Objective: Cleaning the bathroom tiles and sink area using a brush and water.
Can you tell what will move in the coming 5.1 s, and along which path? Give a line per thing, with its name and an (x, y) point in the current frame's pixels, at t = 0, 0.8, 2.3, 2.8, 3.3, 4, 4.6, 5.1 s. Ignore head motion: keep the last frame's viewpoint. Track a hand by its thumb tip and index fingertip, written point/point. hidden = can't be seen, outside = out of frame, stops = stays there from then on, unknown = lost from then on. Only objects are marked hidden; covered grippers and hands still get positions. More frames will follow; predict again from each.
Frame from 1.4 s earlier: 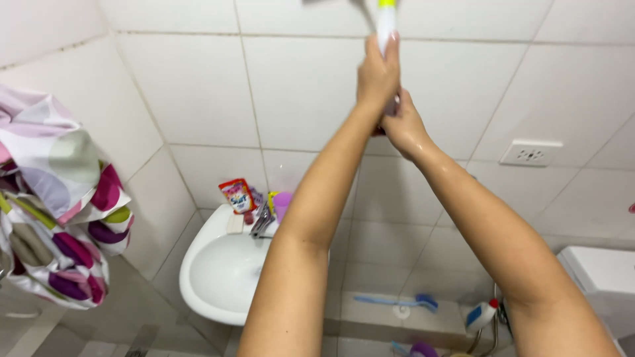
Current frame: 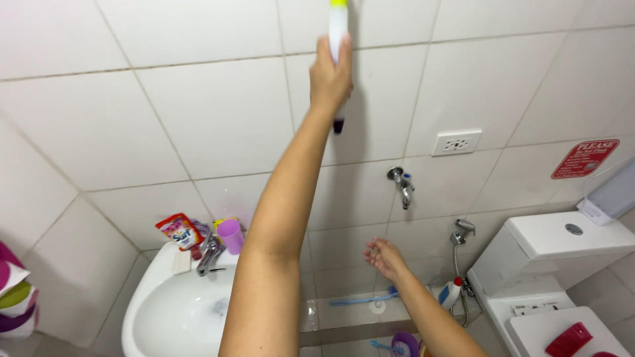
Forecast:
green and white squeegee: (338, 8) (365, 126) (325, 130) (322, 232) (351, 166) (304, 155) (296, 221) (246, 144)
left hand: (348, 40)/(344, 47) (374, 151)/(367, 155) (334, 153)/(335, 164) (328, 246)/(323, 253) (356, 192)/(349, 198) (306, 181)/(307, 190) (294, 237)/(296, 245) (244, 181)/(234, 171)
right hand: (375, 239)/(374, 238) (400, 194)/(402, 184) (361, 212)/(350, 209) (327, 287)/(322, 275) (352, 228)/(343, 223) (315, 214)/(298, 220) (306, 266)/(292, 275) (263, 209)/(250, 217)

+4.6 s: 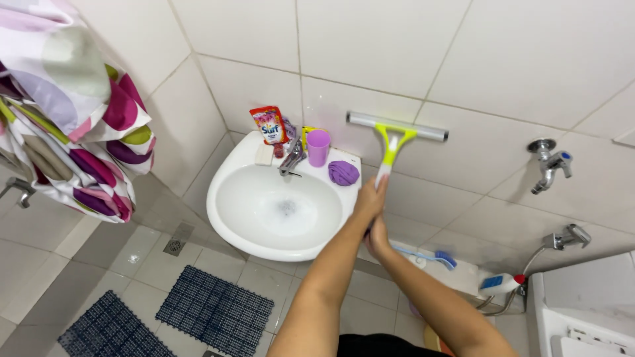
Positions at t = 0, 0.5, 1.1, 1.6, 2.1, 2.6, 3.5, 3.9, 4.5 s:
green and white squeegee: (390, 157) (382, 49) (342, 125) (331, 1) (268, 45) (243, 12) (222, 47) (213, 27) (229, 81)
left hand: (386, 174)/(381, 182) (371, 96)/(358, 80) (340, 150)/(332, 142) (334, 64)/(317, 45) (276, 89)/(264, 72) (249, 71)/(230, 48) (224, 96)/(218, 85) (222, 73)/(215, 62) (231, 121)/(229, 114)
right hand: (382, 205)/(363, 208) (366, 133)/(348, 137) (339, 176)/(319, 184) (327, 104)/(304, 114) (289, 116)/(265, 130) (248, 99)/(239, 96) (241, 128)/(220, 133) (277, 123)/(278, 116) (269, 123)/(270, 119)

